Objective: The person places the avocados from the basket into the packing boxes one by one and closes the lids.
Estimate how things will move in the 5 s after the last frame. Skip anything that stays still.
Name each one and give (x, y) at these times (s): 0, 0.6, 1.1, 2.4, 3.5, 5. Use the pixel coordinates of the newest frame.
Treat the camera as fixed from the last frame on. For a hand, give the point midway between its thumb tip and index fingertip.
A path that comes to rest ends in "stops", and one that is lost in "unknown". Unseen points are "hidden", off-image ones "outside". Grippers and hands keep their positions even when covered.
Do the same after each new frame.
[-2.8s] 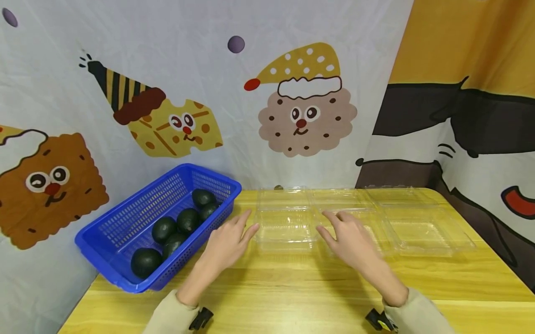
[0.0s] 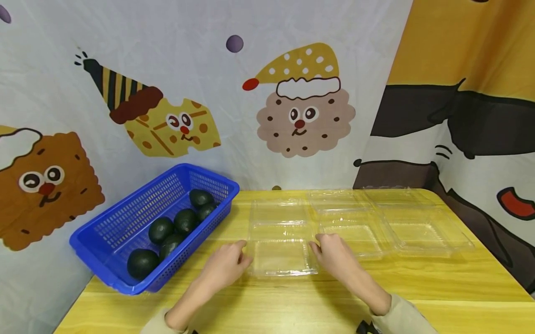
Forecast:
left hand: (250, 254) (251, 259) (247, 257) (191, 218) (160, 232) (175, 242)

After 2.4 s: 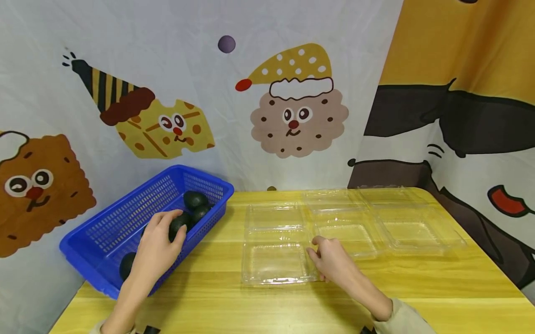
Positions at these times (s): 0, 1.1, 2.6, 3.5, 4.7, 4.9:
dark green avocado: (130, 266) hidden (136, 271) hidden (161, 239) (162, 237)
left hand: (184, 220) (153, 235) (168, 245) unknown

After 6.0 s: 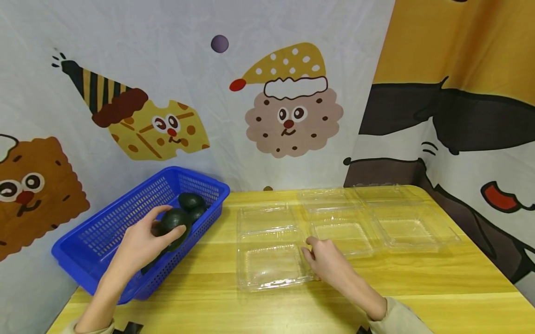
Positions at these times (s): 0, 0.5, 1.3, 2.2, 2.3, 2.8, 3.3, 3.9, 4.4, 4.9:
dark green avocado: (174, 228) (189, 227) (220, 237) (243, 246) (245, 247) (254, 250) (262, 253) (268, 257) (272, 258) (280, 259)
left hand: (179, 220) (195, 218) (227, 226) (250, 238) (252, 239) (262, 243) (269, 247) (275, 250) (279, 250) (286, 252)

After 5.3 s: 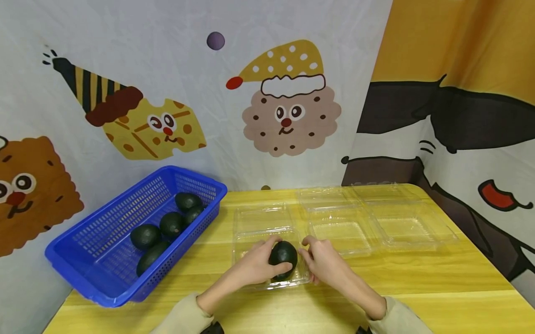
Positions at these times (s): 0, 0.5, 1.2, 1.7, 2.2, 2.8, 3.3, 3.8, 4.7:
left hand: (289, 253) (291, 253) (285, 250) (280, 246) (272, 237) (248, 228) (233, 223) (213, 217) (186, 213)

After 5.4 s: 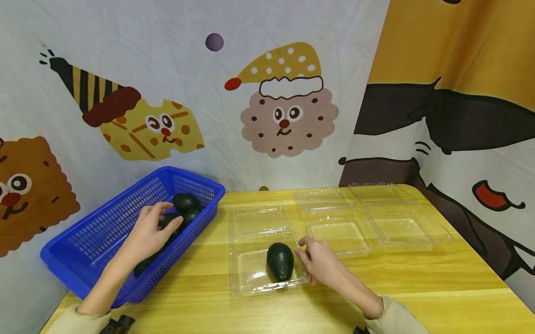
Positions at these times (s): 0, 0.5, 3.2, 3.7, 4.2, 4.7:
dark green avocado: (144, 264) (144, 264) hidden (143, 256) (147, 247) (151, 240)

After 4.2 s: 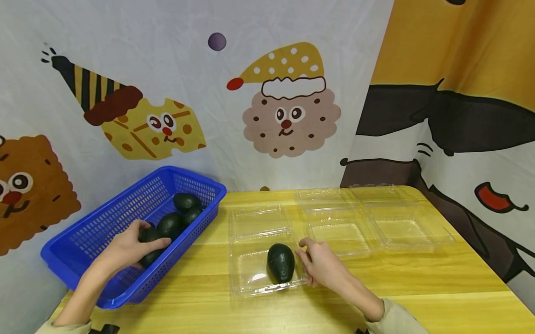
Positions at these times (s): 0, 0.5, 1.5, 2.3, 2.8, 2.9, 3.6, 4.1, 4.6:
dark green avocado: (149, 247) (152, 239) (159, 234) (175, 238) (191, 242) (197, 243) (218, 247) (230, 252) (238, 255)
left hand: (158, 233) (157, 225) (162, 219) (181, 224) (199, 228) (204, 229) (227, 235) (239, 240) (246, 245)

